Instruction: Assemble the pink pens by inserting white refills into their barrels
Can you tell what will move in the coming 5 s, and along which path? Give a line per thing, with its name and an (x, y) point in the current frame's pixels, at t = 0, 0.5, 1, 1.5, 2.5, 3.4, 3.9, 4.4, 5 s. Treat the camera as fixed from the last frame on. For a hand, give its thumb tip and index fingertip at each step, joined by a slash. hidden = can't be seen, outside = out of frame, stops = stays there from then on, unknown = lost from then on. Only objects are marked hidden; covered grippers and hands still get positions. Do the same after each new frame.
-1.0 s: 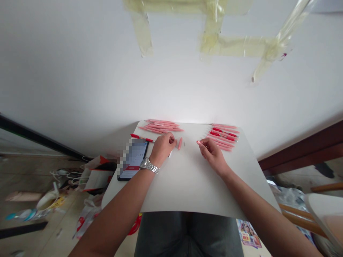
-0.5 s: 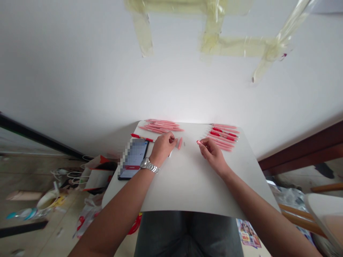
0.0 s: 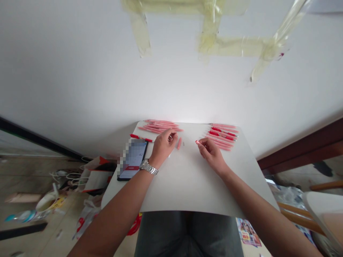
left hand: (177, 135)/(178, 136) (189, 146)/(191, 142) (192, 147)/(194, 146) (190, 144)/(191, 144) (186, 142)/(187, 141) (187, 145)/(187, 145) (187, 146)/(189, 145) (189, 153)/(189, 147) (189, 154)/(191, 152)
right hand: (199, 144)/(199, 146) (198, 145)/(198, 147) (196, 148)/(195, 149) (198, 145)/(197, 146) (203, 140)/(201, 140) (201, 141)/(200, 141) (202, 141)/(201, 141) (204, 140)/(203, 140) (206, 138)/(205, 139)

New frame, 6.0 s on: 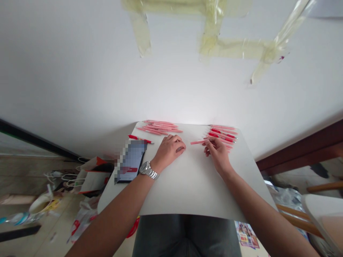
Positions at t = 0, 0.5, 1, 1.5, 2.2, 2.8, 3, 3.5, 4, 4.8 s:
left hand: (183, 149)/(185, 150) (182, 148)/(184, 147) (188, 148)/(189, 144) (185, 147)/(186, 146) (185, 147)/(187, 146) (187, 148)/(189, 146) (186, 148)/(188, 146) (186, 148)/(187, 144) (186, 148)/(189, 145) (184, 144)/(185, 142)

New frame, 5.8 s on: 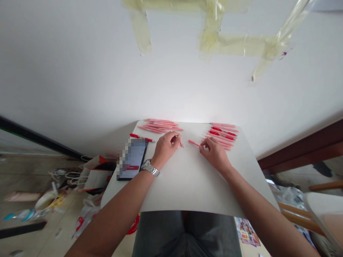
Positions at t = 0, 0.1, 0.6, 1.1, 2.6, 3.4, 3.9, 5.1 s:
left hand: (179, 137)/(180, 142) (179, 137)/(180, 140) (168, 133)/(168, 134) (170, 137)/(171, 139) (174, 138)/(171, 142) (173, 138)/(170, 142) (174, 138)/(171, 143) (172, 140)/(171, 142)
right hand: (202, 147)/(203, 148) (202, 148)/(203, 149) (201, 150)/(202, 150) (203, 143)/(204, 146) (189, 166)/(190, 167) (197, 170)/(189, 162) (196, 167)/(191, 162) (190, 153)/(188, 147)

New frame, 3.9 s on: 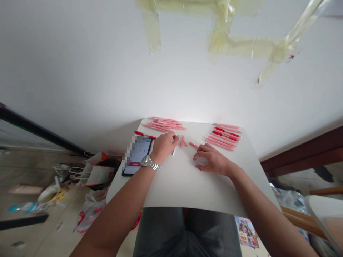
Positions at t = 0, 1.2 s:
right hand: (199, 166)/(194, 161) (193, 152)/(191, 146)

